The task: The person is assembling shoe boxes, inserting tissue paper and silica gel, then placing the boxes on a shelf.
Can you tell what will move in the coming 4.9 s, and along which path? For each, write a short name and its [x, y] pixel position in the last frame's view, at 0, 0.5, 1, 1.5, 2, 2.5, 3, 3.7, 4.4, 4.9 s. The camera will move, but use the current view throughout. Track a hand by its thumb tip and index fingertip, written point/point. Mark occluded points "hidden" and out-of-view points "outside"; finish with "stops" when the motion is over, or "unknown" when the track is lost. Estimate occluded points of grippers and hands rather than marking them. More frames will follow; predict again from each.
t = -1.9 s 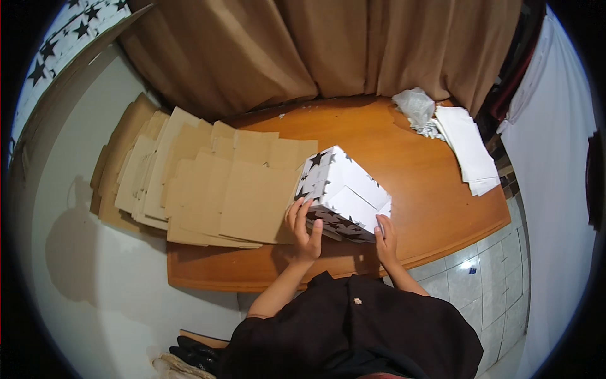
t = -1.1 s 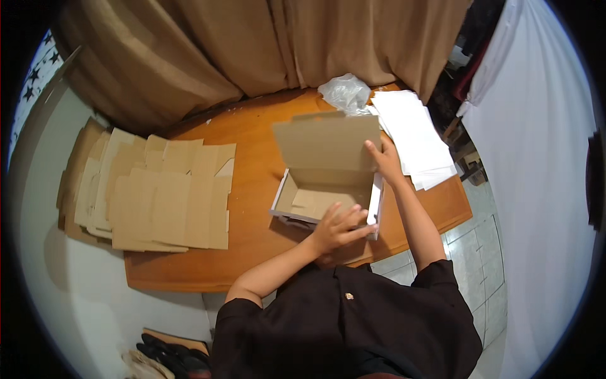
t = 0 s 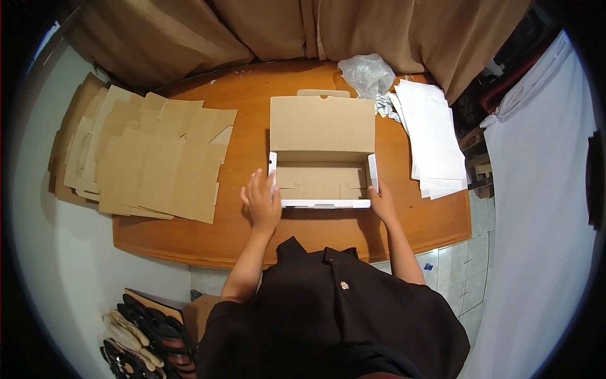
white tissue paper sheet: [433, 136] [432, 136] [433, 137] [433, 137] [429, 127] [354, 148] [317, 167] [320, 187] [323, 186] [322, 181]
left hand: [279, 189]/[273, 175] [270, 185]/[265, 172] [270, 184]/[265, 170] [272, 184]/[261, 168] [273, 172]/[257, 156] [324, 163]/[324, 160] [279, 186]/[269, 189] [324, 196]/[334, 186] [323, 198]/[343, 192] [329, 194]/[340, 188]
right hand: [370, 188]/[373, 174] [420, 177]/[429, 167] [423, 172]/[426, 173] [426, 171]/[430, 173] [452, 150]/[455, 152] [330, 208]/[334, 202] [325, 217]/[329, 200] [362, 176]/[362, 169] [373, 119]/[373, 116] [405, 142]/[399, 139]

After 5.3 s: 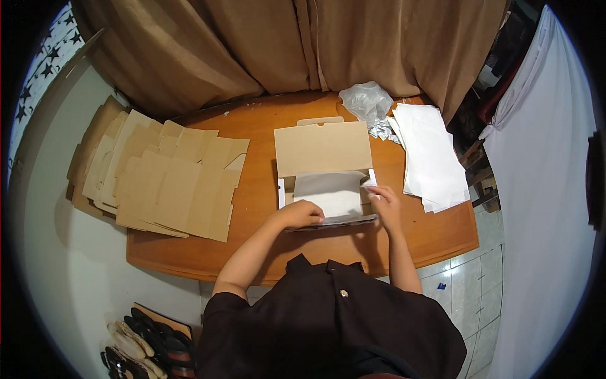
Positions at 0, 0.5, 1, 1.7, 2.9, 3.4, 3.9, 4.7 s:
white star-patterned shoe box: [325, 176] [325, 176] [325, 176] [325, 176] [325, 176] [325, 176] [325, 176] [328, 197]
small silica gel packet: [370, 190] [369, 175] [374, 173] [377, 172] [360, 173] [358, 171] [320, 196] [320, 196]
left hand: [322, 222]/[321, 221] [333, 184]/[335, 175] [317, 201]/[317, 181] [342, 207]/[338, 198] [318, 203]/[323, 200] [316, 215]/[322, 215] [300, 212]/[301, 206] [309, 228]/[316, 222]
right hand: [373, 196]/[370, 191] [346, 201]/[367, 177] [349, 200]/[374, 178] [347, 198]/[374, 176] [339, 215]/[360, 176] [355, 206]/[360, 175] [352, 188]/[349, 179] [362, 183]/[381, 167]

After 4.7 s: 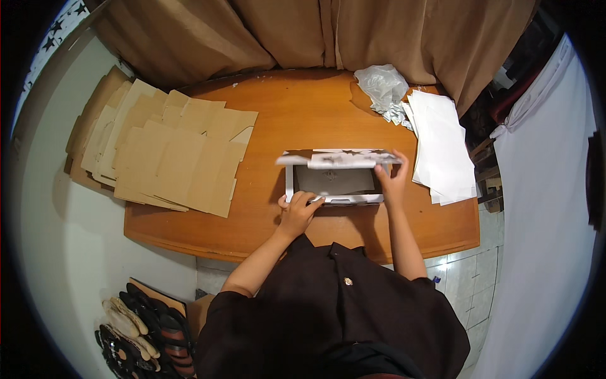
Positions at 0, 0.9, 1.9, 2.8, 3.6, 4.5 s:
white star-patterned shoe box: [338, 176] [335, 172] [338, 170] [338, 162] [336, 158] [309, 193]
left hand: [315, 207]/[323, 201] [320, 210]/[321, 201] [315, 194]/[312, 179] [316, 190]/[314, 177] [316, 186]/[314, 175] [296, 219]/[284, 206]
right hand: [375, 166]/[395, 150] [360, 199]/[379, 191] [361, 202]/[376, 191] [341, 193]/[340, 187] [341, 184]/[349, 170] [354, 213]/[351, 200]

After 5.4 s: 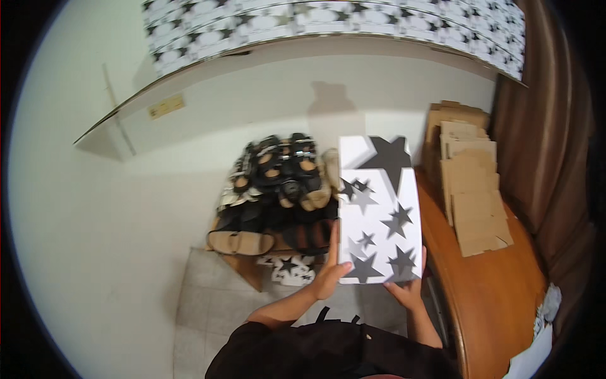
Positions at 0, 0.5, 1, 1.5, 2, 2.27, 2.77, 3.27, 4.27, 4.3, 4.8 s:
white star-patterned shoe box: [379, 208] [175, 169] [125, 59] [123, 39] [133, 31] [129, 25] outside [144, 0] hidden hidden hidden
left hand: [350, 269]/[339, 238] [170, 235]/[162, 207] [91, 102]/[103, 82] [122, 58]/[113, 55] [126, 48]/[115, 42] [144, 55]/[132, 45] [170, 66]/[165, 49] [168, 66]/[161, 49] [197, 188]/[192, 173] [199, 187]/[196, 171] [262, 195]/[269, 188]
right hand: [386, 288]/[418, 249] [218, 231]/[215, 202] [143, 89]/[142, 58] [144, 46]/[127, 34] [154, 22]/[135, 9] [147, 13]/outside outside [151, 4]/outside [221, 147]/[219, 134] [230, 152]/[230, 140] [341, 230]/[346, 226]

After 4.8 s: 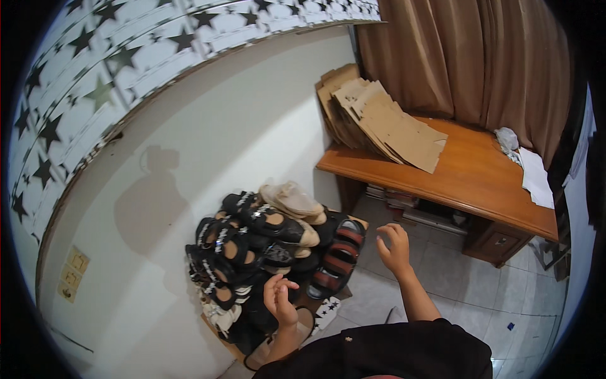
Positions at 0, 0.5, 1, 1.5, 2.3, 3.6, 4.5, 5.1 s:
brown cardboard box blank: [409, 135] [409, 135] [409, 135] [417, 140] [427, 114] [444, 158] [448, 176] [454, 152]
left hand: [282, 287]/[279, 273] [414, 230]/[415, 219] [411, 186]/[414, 179] [413, 176]/[417, 173] [395, 113]/[395, 114] [409, 143]/[408, 148] [416, 143]/[420, 152] [428, 141]/[428, 145]
right hand: [380, 239]/[381, 231] [451, 208]/[452, 201] [459, 206]/[462, 198] [427, 193]/[435, 184] [448, 173]/[453, 173] [464, 173]/[464, 171] [480, 208]/[477, 206] [485, 168]/[485, 170]

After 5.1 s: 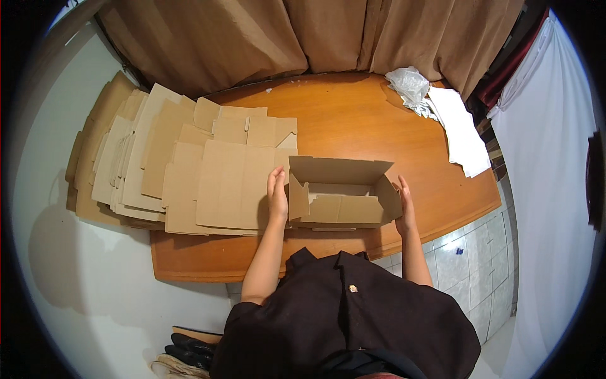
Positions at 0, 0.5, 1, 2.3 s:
left hand: [279, 173]/[282, 168] [345, 184]/[339, 160] [326, 190]/[306, 158] [269, 195]/[258, 179]
right hand: [403, 188]/[398, 178] [395, 211]/[388, 190] [397, 209]/[392, 188] [380, 202]/[393, 184]

